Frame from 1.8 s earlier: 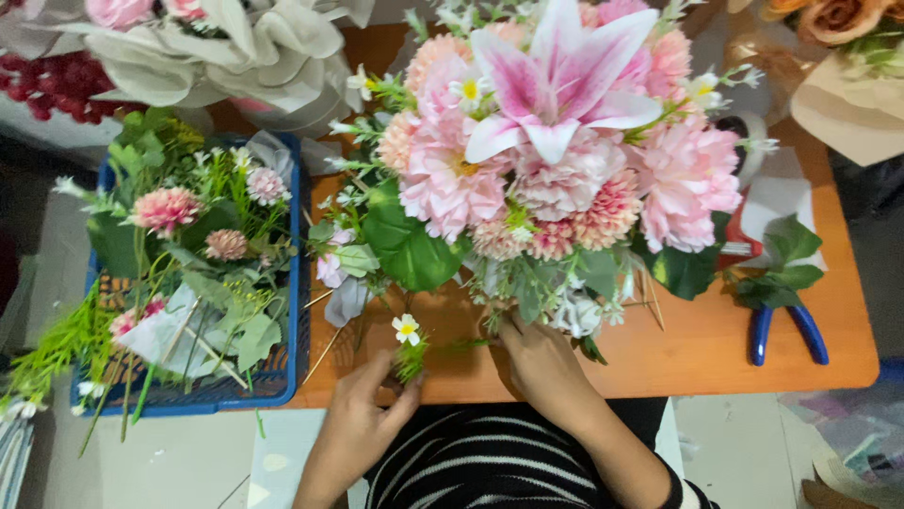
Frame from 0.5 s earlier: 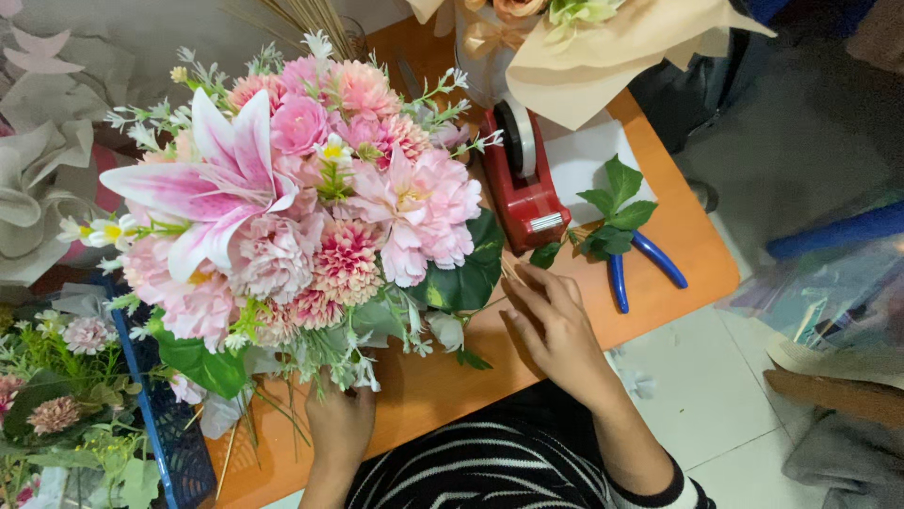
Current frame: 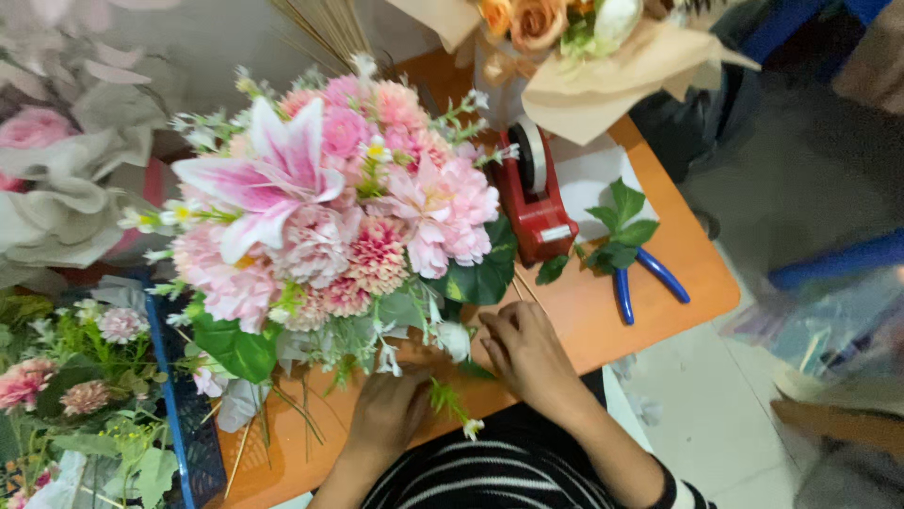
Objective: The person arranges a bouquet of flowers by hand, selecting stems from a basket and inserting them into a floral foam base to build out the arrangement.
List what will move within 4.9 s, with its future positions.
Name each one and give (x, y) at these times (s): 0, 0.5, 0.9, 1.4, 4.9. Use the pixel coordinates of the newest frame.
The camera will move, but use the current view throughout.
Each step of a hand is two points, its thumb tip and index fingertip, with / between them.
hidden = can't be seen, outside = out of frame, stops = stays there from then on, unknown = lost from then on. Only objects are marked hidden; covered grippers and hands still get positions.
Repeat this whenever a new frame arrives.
white flower sprig with feathery green leaves: (451, 403) (407, 380) (375, 404) (377, 409) hidden
left hand: (423, 387)/(427, 375) (402, 388)/(395, 379) (393, 385)/(386, 384) (399, 385)/(398, 372) unknown
right hand: (485, 337)/(482, 311) (504, 325)/(495, 313) (540, 271)/(530, 256) (465, 272)/(456, 248) outside

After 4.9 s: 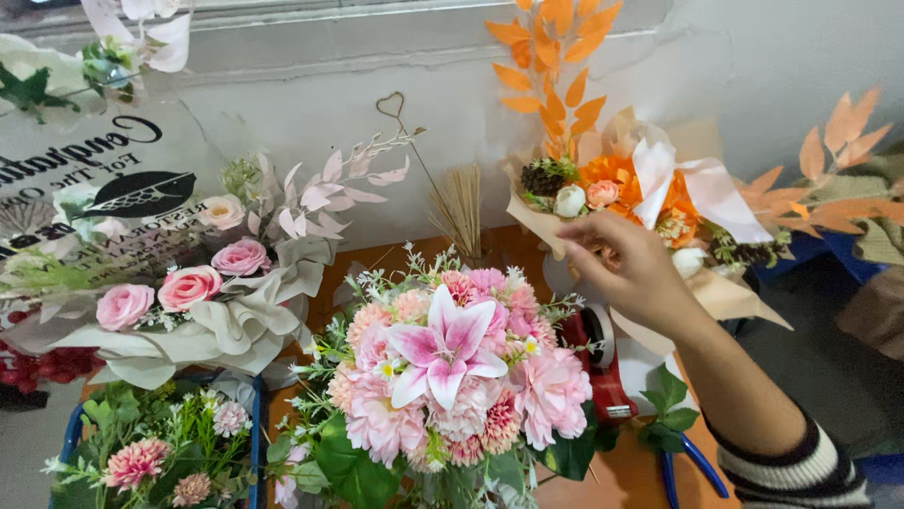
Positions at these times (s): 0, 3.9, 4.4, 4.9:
wooden skewer: hidden hidden (561, 211) (565, 295)
right hand: (566, 247)/(561, 233) (465, 154)/(458, 148) (626, 132)/(619, 126) (687, 315)/(679, 314)

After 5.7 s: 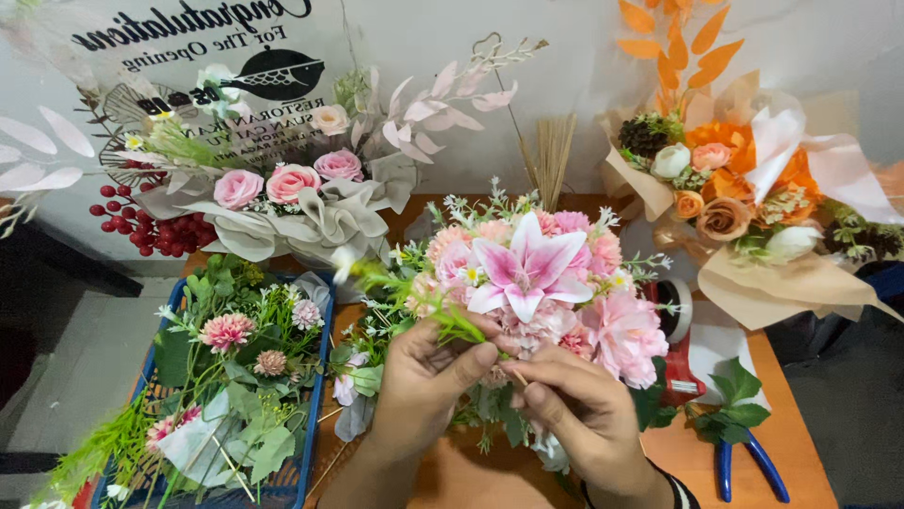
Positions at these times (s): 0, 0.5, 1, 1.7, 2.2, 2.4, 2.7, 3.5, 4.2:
white flower sprig with feathery green leaves: (412, 297) (390, 309) (395, 318) (389, 417) (394, 434) (396, 443) (398, 450) (372, 339) (268, 325)
wooden skewer: (517, 376) (496, 355) (501, 351) (462, 479) hidden hidden hidden (474, 378) (422, 375)
left hand: (493, 355)/(493, 333) (476, 347)/(478, 333) (483, 345)/(488, 330) (437, 420)/(450, 432) (423, 445)/(435, 478) (424, 436)/(443, 463) (431, 459)/(451, 471) (473, 376)/(465, 360) (392, 354)/(384, 344)
right hand: (531, 390)/(506, 367) (512, 373)/(503, 349) (509, 365)/(509, 349) (468, 483)/(470, 465) (469, 483)/(472, 493) (492, 489)/(485, 503) unknown

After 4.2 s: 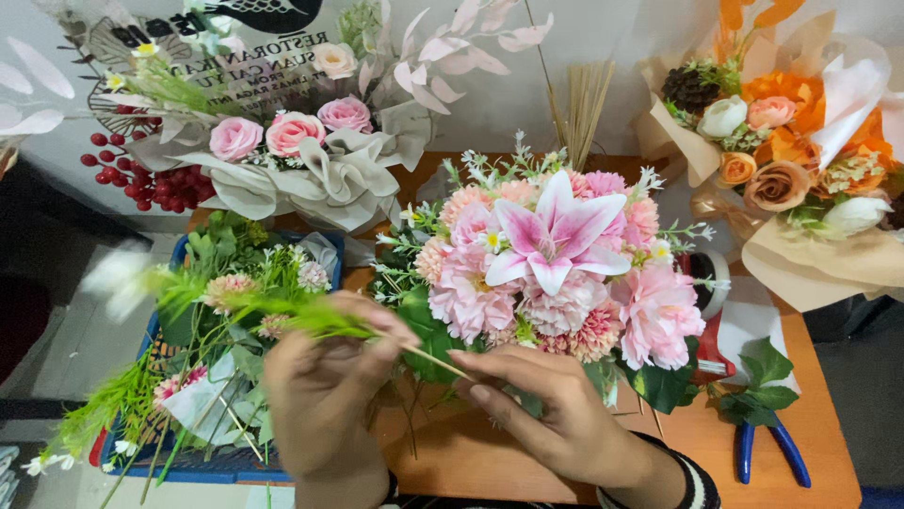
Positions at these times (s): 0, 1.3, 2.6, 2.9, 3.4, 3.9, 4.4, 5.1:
white flower sprig with feathery green leaves: (254, 301) (142, 443) (225, 366) (236, 360) (310, 331) (293, 337) (315, 323) (333, 324)
wooden skewer: (431, 359) (310, 342) (352, 319) (360, 315) (400, 309) (398, 301) (410, 295) (412, 290)
left hand: (398, 336)/(389, 324) (251, 375)/(246, 371) (316, 326)/(315, 322) (328, 320)/(324, 320) (383, 311)/(398, 304) (379, 304)/(391, 296) (392, 296)/(401, 290) (395, 296)/(405, 289)
right hand: (479, 394)/(454, 356) (446, 321)/(430, 295) (449, 335)/(473, 303) (460, 298)/(486, 302) stops

